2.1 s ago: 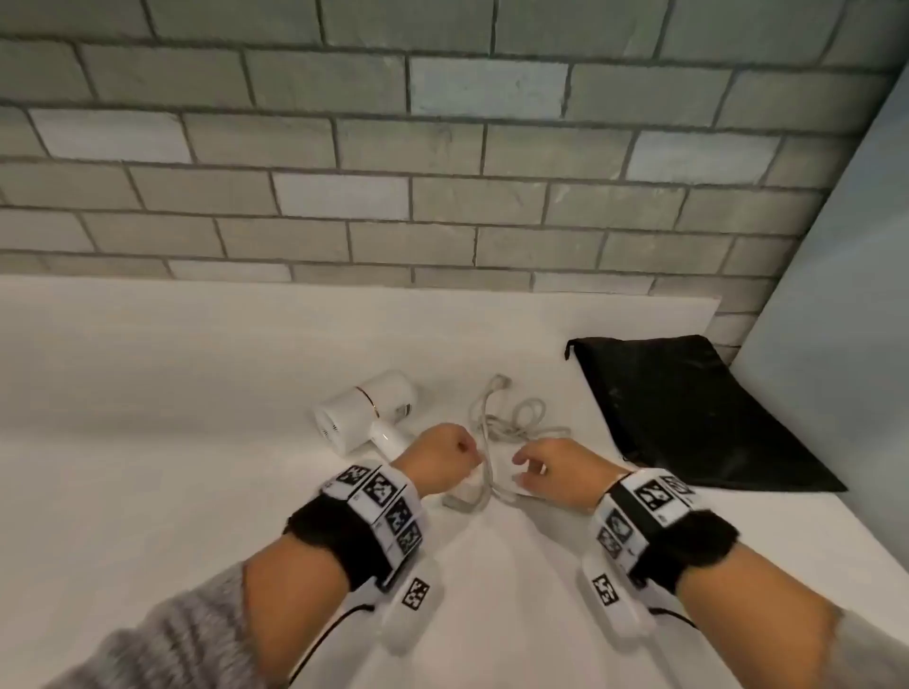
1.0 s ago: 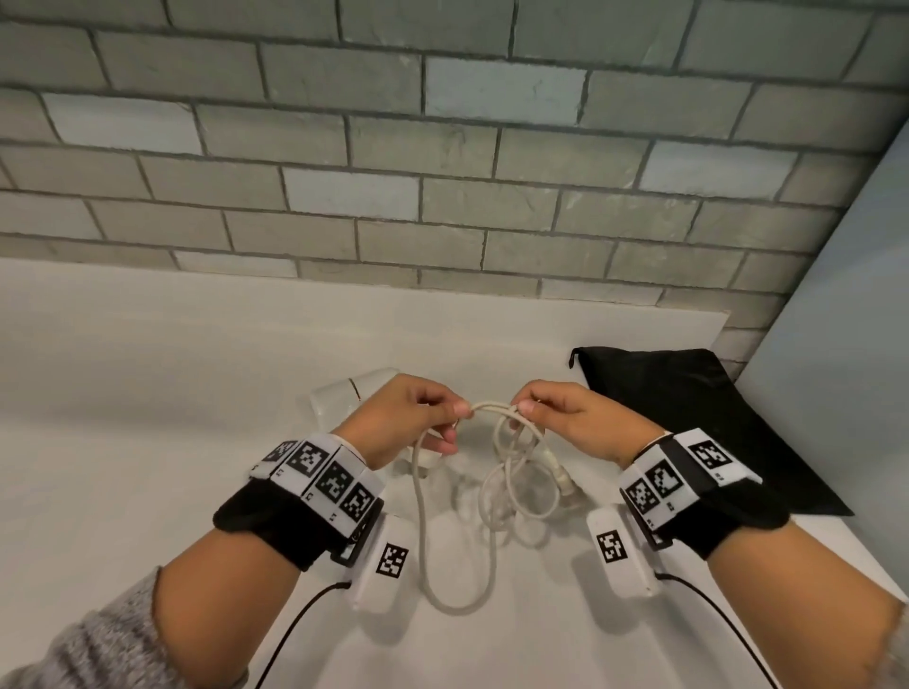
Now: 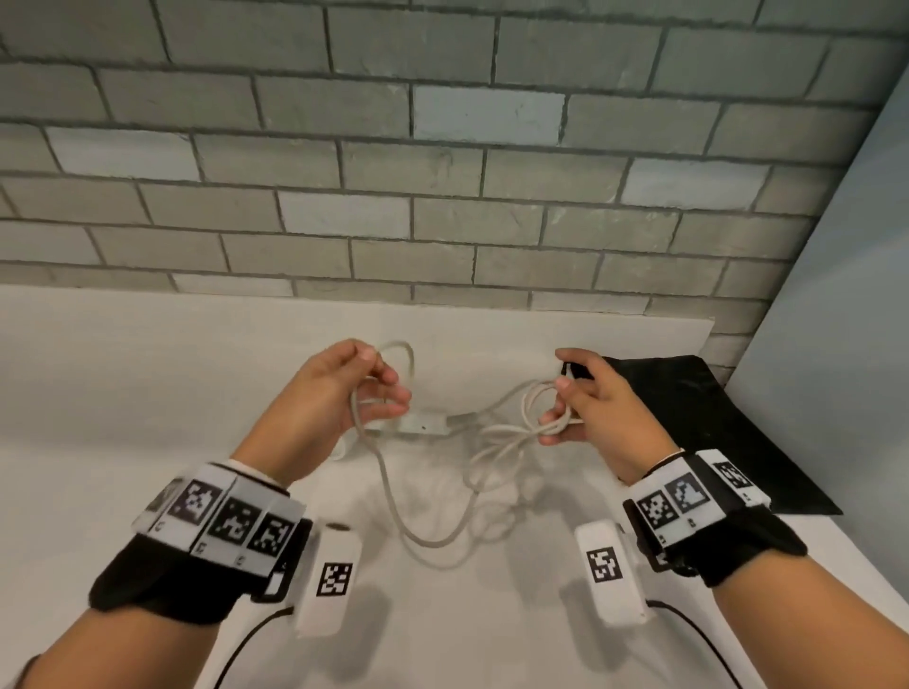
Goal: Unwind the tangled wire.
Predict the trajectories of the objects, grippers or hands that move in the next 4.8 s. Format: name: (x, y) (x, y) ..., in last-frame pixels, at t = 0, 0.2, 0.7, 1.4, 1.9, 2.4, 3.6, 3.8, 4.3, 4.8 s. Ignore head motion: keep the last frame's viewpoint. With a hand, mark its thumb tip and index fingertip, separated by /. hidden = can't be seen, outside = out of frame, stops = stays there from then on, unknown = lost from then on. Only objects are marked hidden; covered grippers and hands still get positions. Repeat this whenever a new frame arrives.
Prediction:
white hair dryer power cord: (490, 438) (478, 416) (496, 386) (498, 442) (487, 447) (499, 457) (455, 489) (452, 500) (467, 447) (479, 412)
left hand: (374, 349)/(385, 371) (403, 404)/(415, 423) (468, 435)/(481, 390) (452, 390)/(472, 399) (450, 388)/(449, 400) (428, 429)/(422, 409) (384, 410)/(400, 412) (404, 411)/(412, 405) (412, 370)/(401, 373) (349, 398)/(352, 420)
right hand: (556, 379)/(545, 361) (553, 354)/(530, 353) (573, 354)/(556, 347) (512, 380)/(484, 365) (487, 391)/(470, 360) (549, 390)/(541, 336) (660, 302)/(645, 305) (582, 330)/(562, 331) (447, 451)/(496, 472) (560, 379)/(587, 373)

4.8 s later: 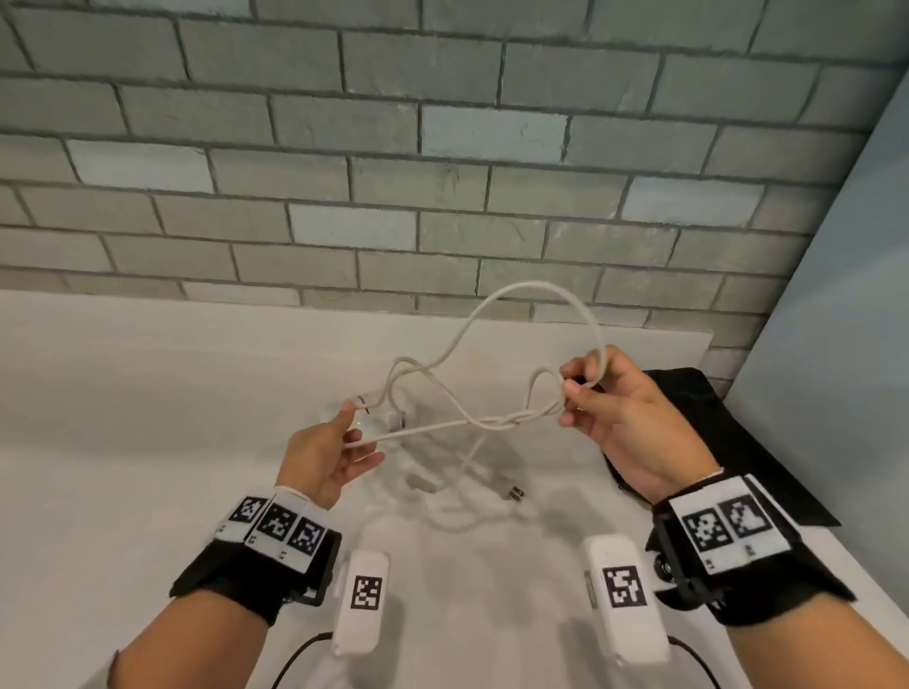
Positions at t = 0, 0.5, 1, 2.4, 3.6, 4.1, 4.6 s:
white hair dryer power cord: (483, 419) (483, 488) (481, 491) (508, 404) (482, 391) (489, 278) (493, 307)
left hand: (356, 404)/(358, 426) (372, 429)/(363, 419) (415, 349)/(414, 423) (459, 442)/(464, 451) (415, 273)/(416, 297) (443, 338)/(450, 362) (425, 346)/(437, 378)
right hand: (562, 387)/(589, 381) (601, 337)/(595, 333) (562, 349)/(568, 309) (541, 344)/(528, 339) (532, 407)/(519, 398) (601, 255)/(583, 260) (624, 210)/(611, 206)

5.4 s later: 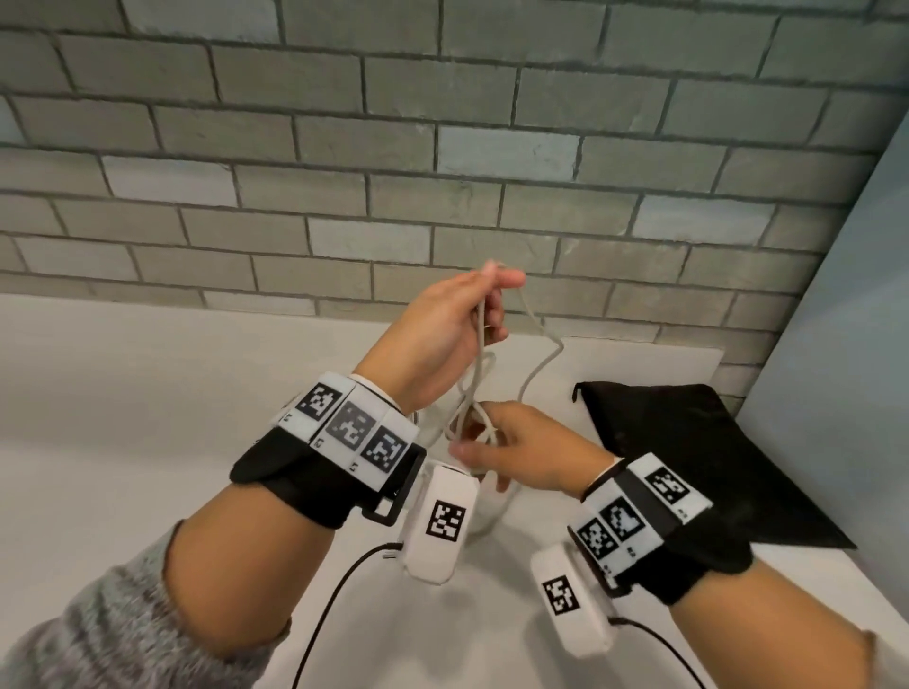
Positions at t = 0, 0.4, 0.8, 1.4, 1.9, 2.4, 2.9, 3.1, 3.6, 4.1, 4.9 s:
white hair dryer power cord: (476, 391) (500, 363) (494, 389) (496, 388) (504, 358) (516, 369) (523, 342) (520, 314) (504, 377) (452, 333) (424, 391)
left hand: (494, 270)/(530, 287) (465, 372)/(470, 387) (500, 400)/(493, 390) (450, 357)/(480, 354) (369, 321)/(375, 323) (472, 278)/(499, 283) (506, 362)/(518, 358) (512, 348)/(513, 330) (481, 342)/(490, 360) (397, 336)/(388, 357) (406, 338)/(406, 363)
right hand: (446, 443)/(447, 438) (522, 342)/(499, 354) (505, 383)/(489, 411) (504, 396)/(500, 378) (611, 347)/(610, 339) (537, 320)/(518, 299) (547, 312)/(542, 314) (547, 304)/(544, 315) (516, 368)/(515, 353) (648, 328)/(651, 304) (483, 361)/(482, 376)

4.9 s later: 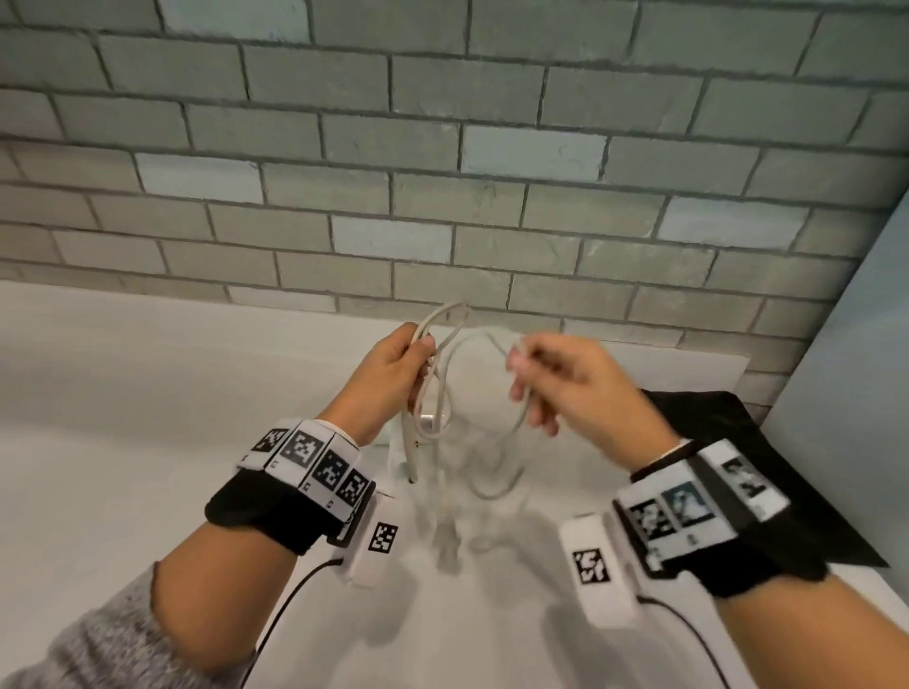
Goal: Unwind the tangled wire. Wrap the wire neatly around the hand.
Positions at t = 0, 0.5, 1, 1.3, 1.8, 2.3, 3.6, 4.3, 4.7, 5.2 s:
white hair dryer power cord: (447, 391) (475, 393) (450, 394) (445, 382) (471, 365) (483, 313) (490, 392) (492, 458) (498, 469) (511, 475)
left hand: (429, 337)/(429, 362) (432, 370)/(443, 392) (469, 341)/(488, 364) (385, 299)/(399, 322) (355, 252)/(371, 270) (350, 222)/(371, 240) (442, 356)/(442, 399) (488, 371)/(511, 403) (497, 397)/(515, 445) (490, 411)/(478, 459)
right hand: (508, 362)/(508, 377) (636, 288)/(625, 288) (471, 395)/(473, 328) (503, 415)/(522, 410) (510, 494)/(519, 480) (565, 452)/(569, 454) (514, 346)/(507, 361) (494, 420)/(492, 427) (503, 392)/(508, 398) (511, 406)/(514, 422)

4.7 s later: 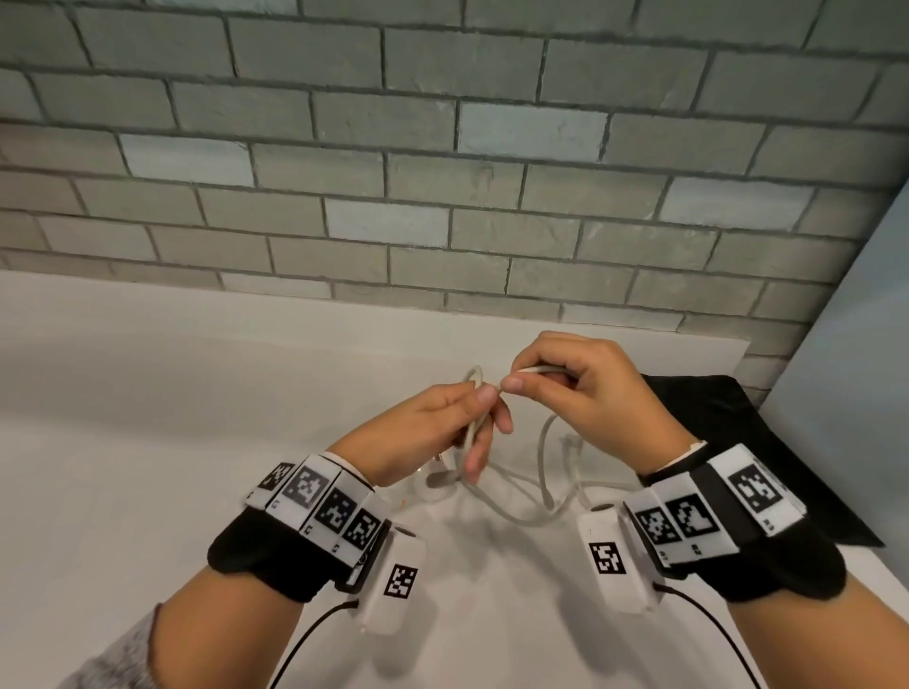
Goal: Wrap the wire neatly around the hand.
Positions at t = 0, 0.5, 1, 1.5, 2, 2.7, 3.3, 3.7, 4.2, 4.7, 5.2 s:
white hair dryer power cord: (497, 455) (511, 461) (471, 453) (404, 409) (464, 399) (452, 404) (395, 314) (464, 379) (450, 393) (395, 328) (483, 392)
left hand: (496, 382)/(514, 431) (489, 396)/(477, 446) (453, 374)/(464, 421) (408, 320)/(419, 320) (477, 375)/(501, 410) (474, 383)/(508, 375) (434, 325)/(460, 309) (486, 383)/(519, 405) (483, 386)/(498, 404) (415, 316)/(443, 311) (489, 355)/(470, 413)
right hand: (502, 377)/(507, 383) (511, 391)/(514, 407) (466, 387)/(470, 411) (444, 532)/(430, 520) (506, 357)/(509, 359) (445, 450)/(432, 450) (512, 430)/(488, 415) (517, 304)/(539, 320) (450, 385)/(446, 394) (448, 473)/(426, 444) (485, 361)/(455, 335)

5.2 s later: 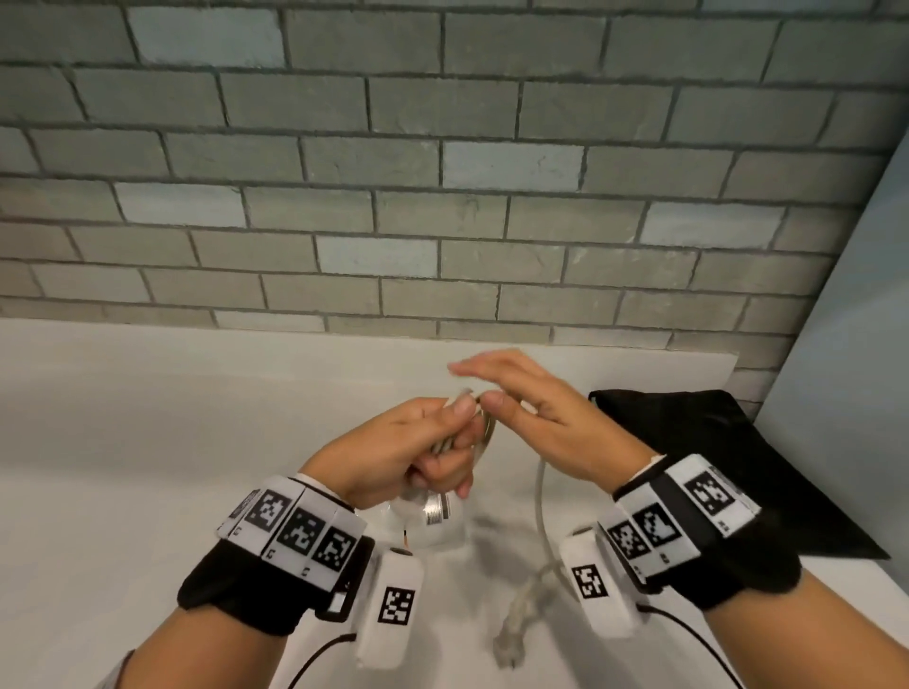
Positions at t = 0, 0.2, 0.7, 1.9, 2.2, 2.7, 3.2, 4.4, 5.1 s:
white hair dryer power cord: (476, 426) (472, 430) (485, 430) (490, 401) (499, 399) (484, 400) (490, 394) (448, 382) (430, 375)
left hand: (478, 391)/(464, 448) (477, 409)/(477, 432) (474, 388)/(464, 421) (476, 361)/(480, 387) (486, 366)/(479, 385) (463, 368)/(466, 398) (485, 378)/(485, 396) (421, 349)/(419, 367) (398, 343)/(399, 357)
right hand: (477, 395)/(446, 370) (486, 396)/(466, 403) (526, 366)/(520, 363) (503, 408)/(513, 379) (518, 406)/(536, 394) (521, 403)/(517, 394) (497, 402)/(502, 415) (569, 426)/(560, 433) (640, 395)/(625, 424)

